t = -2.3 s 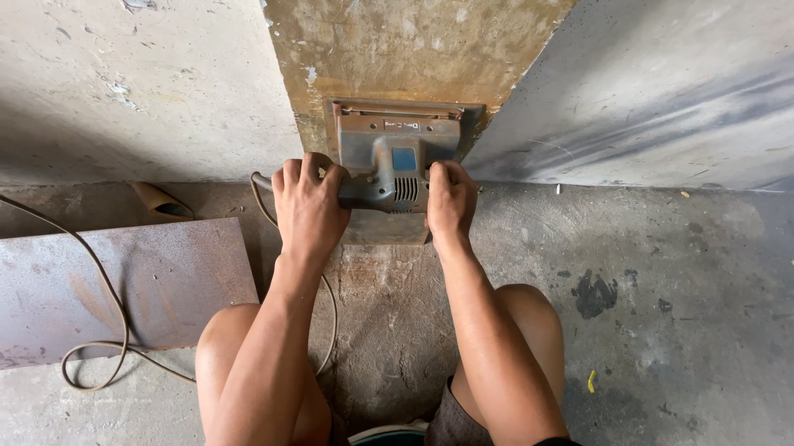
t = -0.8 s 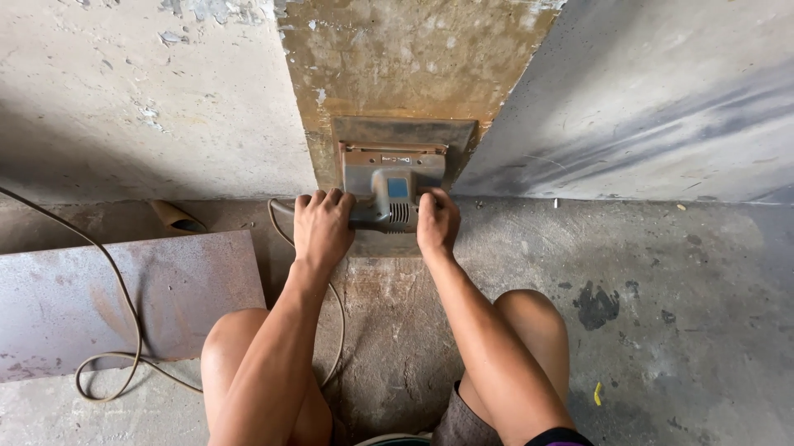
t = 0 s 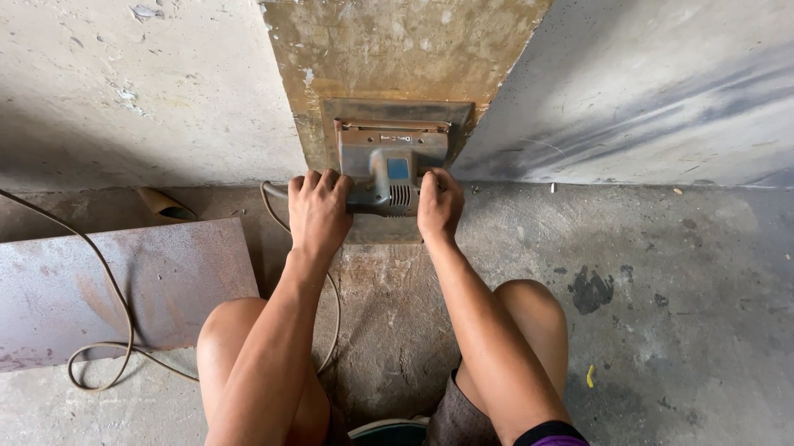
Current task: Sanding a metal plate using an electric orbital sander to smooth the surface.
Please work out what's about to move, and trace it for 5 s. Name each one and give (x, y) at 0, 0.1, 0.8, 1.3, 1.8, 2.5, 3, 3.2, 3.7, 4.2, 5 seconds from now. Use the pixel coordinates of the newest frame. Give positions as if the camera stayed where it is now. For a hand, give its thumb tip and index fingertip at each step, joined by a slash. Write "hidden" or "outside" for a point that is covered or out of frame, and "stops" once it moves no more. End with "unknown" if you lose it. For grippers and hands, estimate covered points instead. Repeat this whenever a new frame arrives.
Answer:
gray and blue electric sander: (388, 170) (388, 171) (380, 191) (391, 164) (383, 175) (380, 173) (391, 179) (389, 188) (403, 162) (411, 158) (409, 154)
left hand: (338, 207)/(344, 189) (338, 208)/(345, 190) (339, 223)/(343, 214) (343, 204)/(349, 186) (335, 202)/(342, 195) (337, 207)/(340, 197) (348, 203)/(353, 198) (350, 213)/(354, 207) (351, 198)/(358, 183) (374, 193)/(374, 173) (366, 192)/(369, 171)
right hand: (428, 176)/(420, 180) (427, 178)/(418, 181) (415, 195)/(410, 192) (438, 170)/(434, 168) (427, 179)/(422, 188) (420, 178)/(414, 190) (429, 183)/(423, 200) (425, 188)/(418, 203) (445, 164)/(437, 182) (457, 157)/(447, 177) (453, 153)/(445, 177)

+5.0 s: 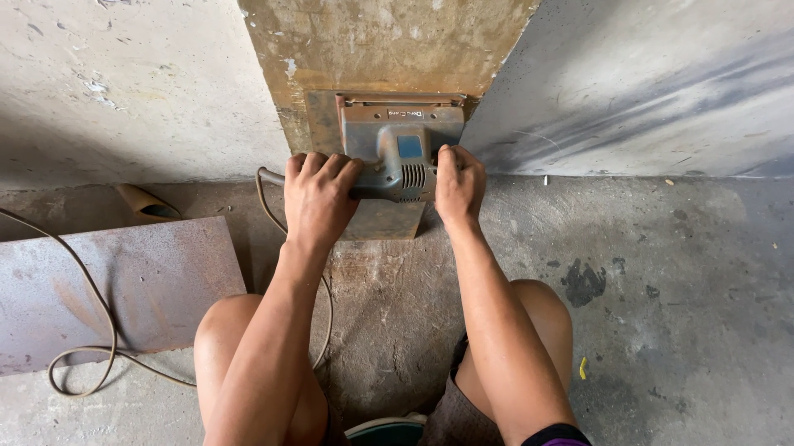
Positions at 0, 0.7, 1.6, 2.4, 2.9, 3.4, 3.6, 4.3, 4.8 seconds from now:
gray and blue electric sander: (398, 150) (390, 151) (385, 150) (382, 151) (389, 150) (375, 153) (389, 149) (382, 153) (370, 156)
left hand: (354, 190)/(357, 168) (344, 191)/(348, 169) (334, 194)/(337, 170) (331, 194)/(331, 171) (335, 194)/(340, 169) (324, 198)/(326, 175) (334, 192)/(340, 169) (326, 197)/(333, 175) (314, 201)/(321, 177)
right hand: (444, 149)/(437, 174) (436, 150)/(430, 175) (431, 152)/(423, 174) (425, 152)/(418, 177) (434, 153)/(427, 176) (418, 156)/(412, 179) (434, 152)/(427, 174) (427, 153)/(420, 176) (413, 161)/(406, 182)

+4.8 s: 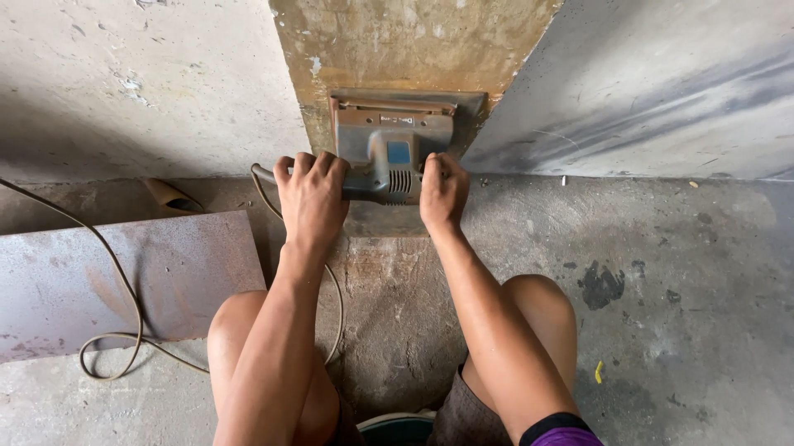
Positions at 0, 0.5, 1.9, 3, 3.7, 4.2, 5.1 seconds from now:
gray and blue electric sander: (388, 154) (379, 162) (388, 190) (399, 162) (391, 180) (399, 188) (406, 178)
left hand: (333, 197)/(340, 173) (325, 204)/(332, 181) (342, 212)/(348, 211) (351, 194)/(352, 184) (352, 211)/(351, 202) (364, 216)/(362, 208) (366, 204)/(368, 201)
right hand: (431, 159)/(424, 180) (421, 170)/(414, 186) (423, 203)/(418, 207) (442, 164)/(436, 169) (428, 180)/(424, 180) (433, 191)/(428, 191) (445, 184)/(439, 186)

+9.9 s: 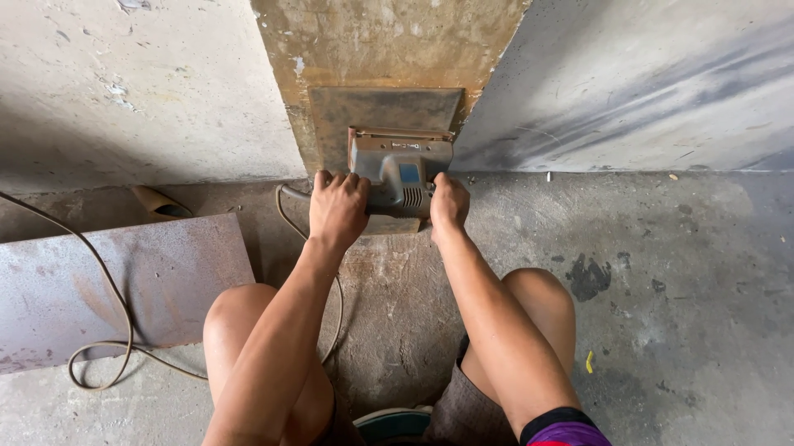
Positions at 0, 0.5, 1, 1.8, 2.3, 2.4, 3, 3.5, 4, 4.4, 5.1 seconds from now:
gray and blue electric sander: (396, 173) (395, 169) (380, 176) (365, 173) (364, 175) (364, 169) (366, 162) (361, 171) (363, 174) (350, 176) (339, 172)
left hand: (362, 200)/(360, 195) (362, 203)/(358, 194) (349, 211)/(343, 199) (321, 206)/(322, 194) (317, 207)/(323, 198) (315, 203)/(321, 191) (317, 197)/(322, 185) (343, 218)/(336, 205) (367, 234)/(358, 220) (375, 235)/(361, 226) (370, 229)/(358, 221)
right hand: (439, 181)/(433, 187) (440, 177)/(434, 184) (414, 177)/(413, 180) (398, 168)/(400, 180) (388, 168)/(398, 177) (390, 163)/(399, 175) (390, 156)/(401, 166) (368, 178)/(394, 174) (349, 208)/(371, 179) (328, 213)/(341, 184) (315, 209)/(329, 174)

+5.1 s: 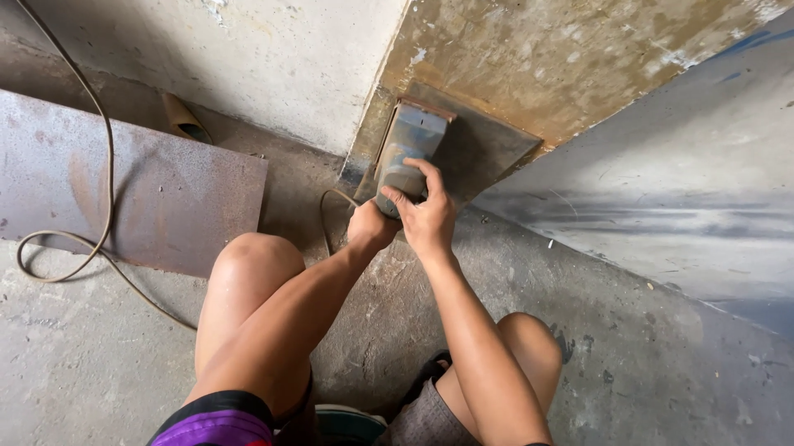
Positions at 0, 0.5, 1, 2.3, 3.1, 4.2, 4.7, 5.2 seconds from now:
gray and blue electric sander: (406, 161) (409, 151) (409, 148) (423, 147) (411, 162) (419, 154) (415, 150) (422, 166)
right hand: (382, 187)/(409, 160) (386, 173)/(416, 150) (384, 172)/(416, 150) (401, 169)/(432, 150) (395, 188)/(418, 168) (398, 177)/(423, 156) (391, 175)/(417, 152) (401, 189)/(425, 174)

